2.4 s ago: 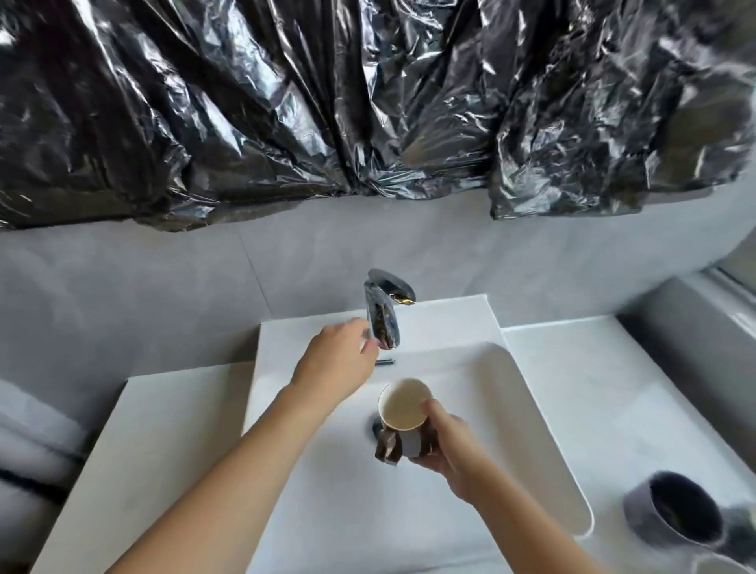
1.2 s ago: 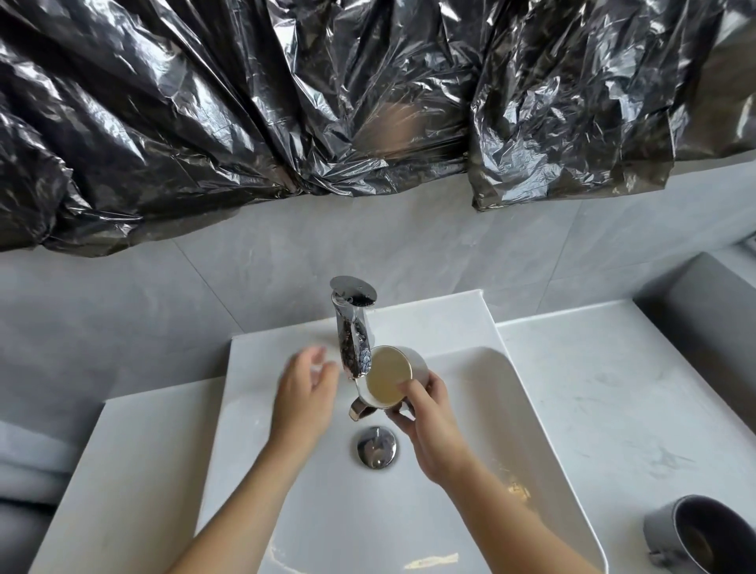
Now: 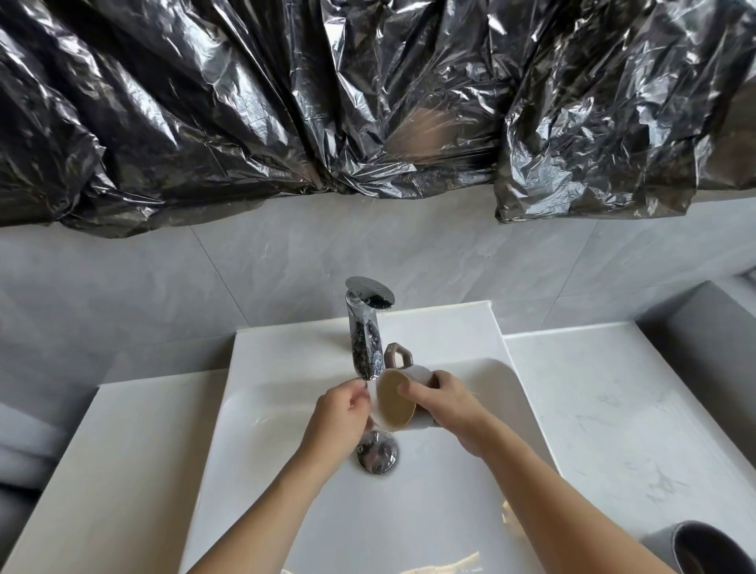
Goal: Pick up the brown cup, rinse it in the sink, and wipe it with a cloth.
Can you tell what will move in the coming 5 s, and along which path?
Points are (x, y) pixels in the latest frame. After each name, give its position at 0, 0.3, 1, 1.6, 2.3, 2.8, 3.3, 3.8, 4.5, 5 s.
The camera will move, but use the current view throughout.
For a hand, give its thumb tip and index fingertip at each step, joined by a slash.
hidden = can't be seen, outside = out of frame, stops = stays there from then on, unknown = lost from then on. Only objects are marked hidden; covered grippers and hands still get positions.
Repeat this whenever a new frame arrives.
brown ceramic mug: (403, 398) (397, 404) (403, 396) (392, 395) (381, 409) (376, 424) (380, 421) (388, 427) (374, 438) (416, 446)
left hand: (366, 394)/(376, 408) (361, 395)/(368, 413) (369, 385)/(368, 406) (360, 393)/(367, 390) (367, 396)/(385, 388) (359, 400)/(380, 397) (356, 409)/(374, 387) (383, 422)/(380, 409) (347, 349)/(347, 298) (368, 374)/(392, 314)
right hand: (394, 388)/(405, 393) (385, 399)/(390, 399) (398, 407)/(412, 386) (392, 415)/(402, 384) (399, 445)/(393, 372) (367, 462)/(380, 412) (383, 460)/(397, 381) (367, 466)/(405, 397) (373, 445)/(373, 421) (415, 429)/(403, 431)

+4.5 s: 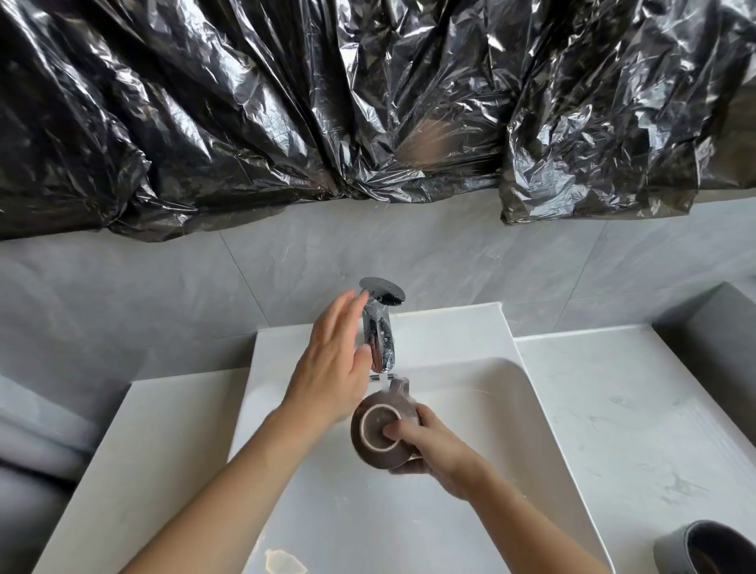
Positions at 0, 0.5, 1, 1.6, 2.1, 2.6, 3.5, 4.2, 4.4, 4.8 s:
brown ceramic mug: (386, 430) (426, 437) (409, 455) (397, 498) (406, 519) (417, 518) (419, 502) (450, 513) (450, 520) (453, 524)
left hand: (360, 343)/(361, 296) (380, 366)/(402, 310) (410, 483)/(401, 403) (400, 526)/(391, 445) (404, 504)/(413, 489) (405, 483)/(425, 513) (397, 485)/(409, 494) (384, 528)/(388, 532) outside outside
right hand: (385, 436)/(386, 415) (425, 420)/(414, 423) (420, 427)/(395, 434) (434, 481)/(403, 513) (437, 563)/(437, 487) (431, 552)/(433, 474) (449, 529)/(446, 464) (462, 503)/(454, 494) (466, 515)/(455, 501) (458, 526)/(458, 498)

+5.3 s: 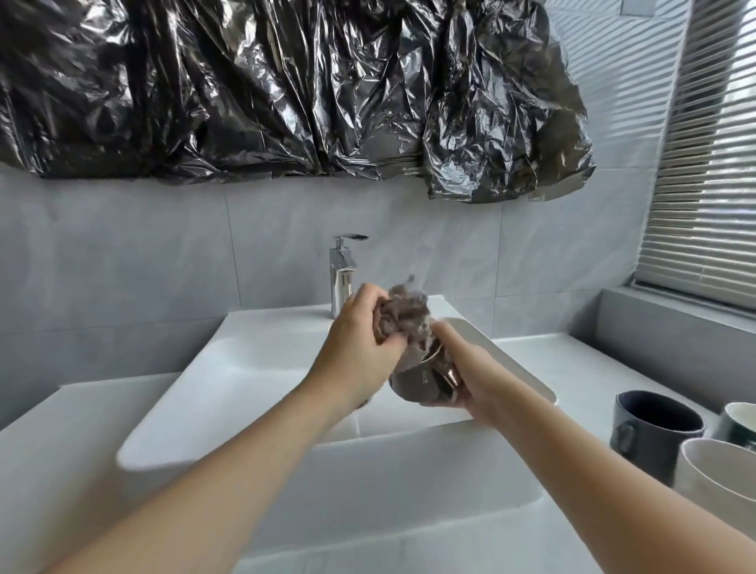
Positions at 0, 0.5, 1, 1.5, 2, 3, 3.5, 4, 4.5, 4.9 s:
brown ceramic mug: (423, 370) (405, 321) (399, 335) (405, 333) (403, 321) (404, 327) (405, 315) (399, 307) (405, 305) (412, 334)
gray cloth: (403, 323) (387, 285) (391, 306) (393, 307) (399, 306) (401, 317) (401, 303) (396, 303) (403, 301) (411, 330)
left hand: (403, 326)/(391, 313) (382, 293)/(377, 279) (377, 317)/(389, 304) (388, 314)/(392, 300) (399, 314)/(385, 327) (381, 331)/(388, 339) (389, 323)/(400, 329) (390, 328)/(402, 329) (413, 324)/(423, 322) (387, 339)/(402, 349)
right hand: (422, 327)/(412, 351) (406, 289)/(401, 306) (396, 301)/(392, 324) (399, 297)/(398, 316) (401, 295)/(389, 307) (397, 302)/(395, 316) (396, 291)/(394, 309) (397, 293)/(401, 299) (409, 289)/(422, 300) (401, 310)/(395, 321)

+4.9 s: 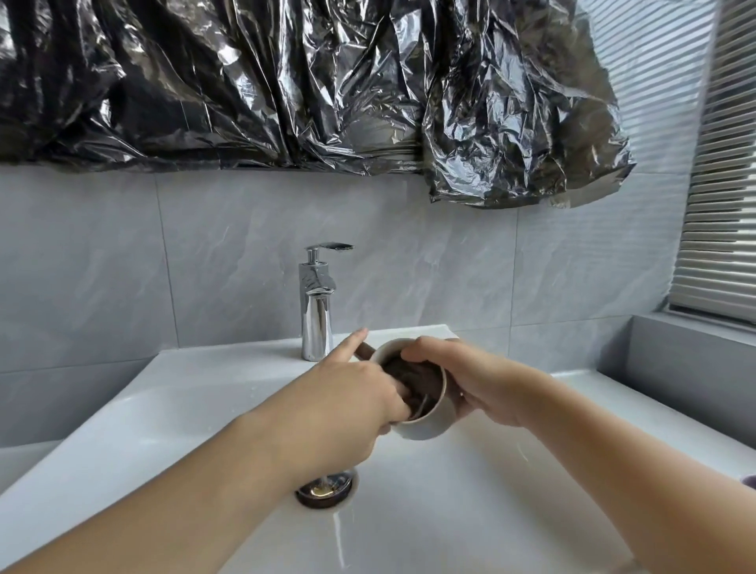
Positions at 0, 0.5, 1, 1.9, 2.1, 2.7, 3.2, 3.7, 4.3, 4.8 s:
brown ceramic mug: (417, 389) (410, 373) (409, 360) (408, 371) (404, 359) (411, 370) (409, 360) (399, 366) (385, 422) (397, 387)
gray cloth: (415, 382) (408, 366) (403, 353) (406, 363) (400, 350) (403, 374) (407, 356) (395, 359) (376, 419) (387, 384)
left hand: (379, 399)/(402, 414) (393, 410)/(414, 425) (376, 393)/(425, 384) (402, 408)/(415, 420) (363, 388)/(407, 383) (383, 368)/(419, 377) (380, 377)/(431, 379) (355, 391)/(393, 407) (367, 410)/(389, 423) (362, 394)/(406, 390)
right hand: (401, 352)/(390, 368) (402, 345)/(404, 368) (403, 340)/(404, 353) (398, 343)/(391, 362) (400, 332)/(389, 349) (405, 337)/(388, 356) (402, 328)/(396, 353) (404, 316)/(397, 352) (384, 380)/(374, 402) (393, 352)/(386, 368)

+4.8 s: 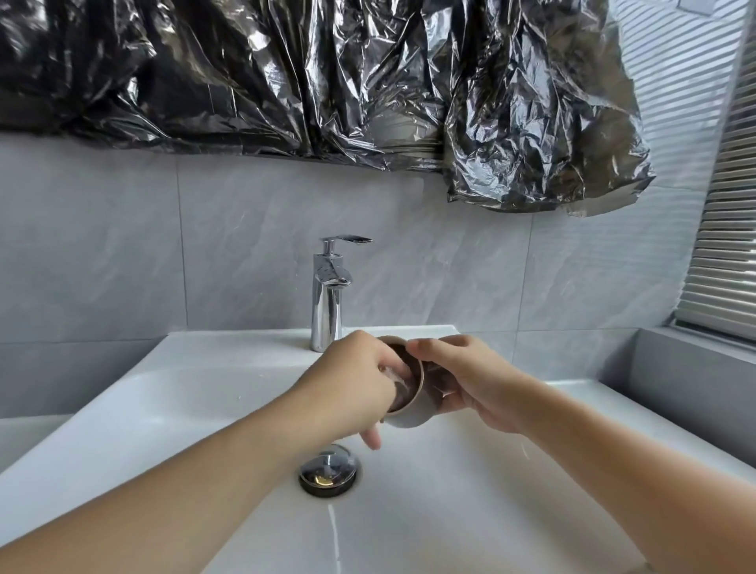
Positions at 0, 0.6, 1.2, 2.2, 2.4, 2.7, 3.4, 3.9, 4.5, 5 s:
brown ceramic mug: (408, 382) (418, 367) (392, 371) (414, 339) (418, 337) (413, 352) (413, 372) (410, 380) (405, 397) (399, 379)
gray cloth: (399, 379) (407, 360) (368, 337) (354, 321) (349, 316) (347, 319) (384, 345) (398, 354) (370, 373) (380, 323)
left hand: (374, 387)/(418, 385) (416, 370)/(435, 352) (375, 351)/(389, 332) (377, 321)/(375, 306) (340, 305)/(340, 296) (351, 270)/(341, 262) (387, 339)/(397, 321) (407, 358)/(417, 344) (377, 384)/(372, 369) (364, 324)/(375, 313)
right hand: (405, 348)/(397, 363) (417, 329)/(403, 349) (407, 330)/(401, 355) (416, 372)/(424, 312) (417, 377)/(427, 310) (416, 396)/(423, 315) (418, 414)/(416, 327) (416, 423)/(411, 337) (412, 437)/(405, 362) (400, 396)/(399, 336)

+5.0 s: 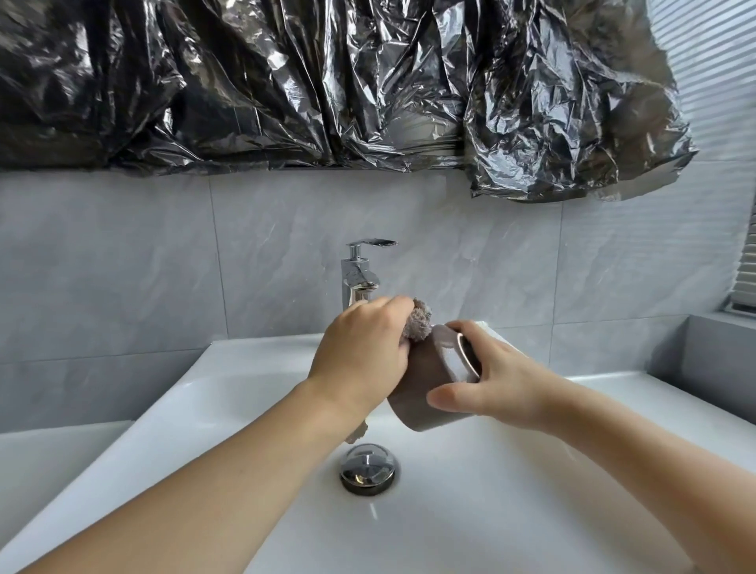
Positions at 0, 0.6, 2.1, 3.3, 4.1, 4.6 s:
brown ceramic mug: (433, 379) (441, 334) (474, 338) (459, 348) (470, 342) (458, 358)
gray cloth: (411, 324) (390, 380) (412, 330) (414, 352) (412, 363) (420, 362)
left hand: (395, 326)/(405, 314) (382, 324)/(385, 324) (420, 335)/(441, 313) (422, 357)/(437, 310) (421, 349)/(458, 309) (437, 337)/(449, 318)
right hand: (435, 396)/(430, 336) (441, 339)/(458, 288) (488, 346)/(472, 296) (450, 365)/(460, 306) (465, 359)/(460, 293) (442, 383)/(442, 307)

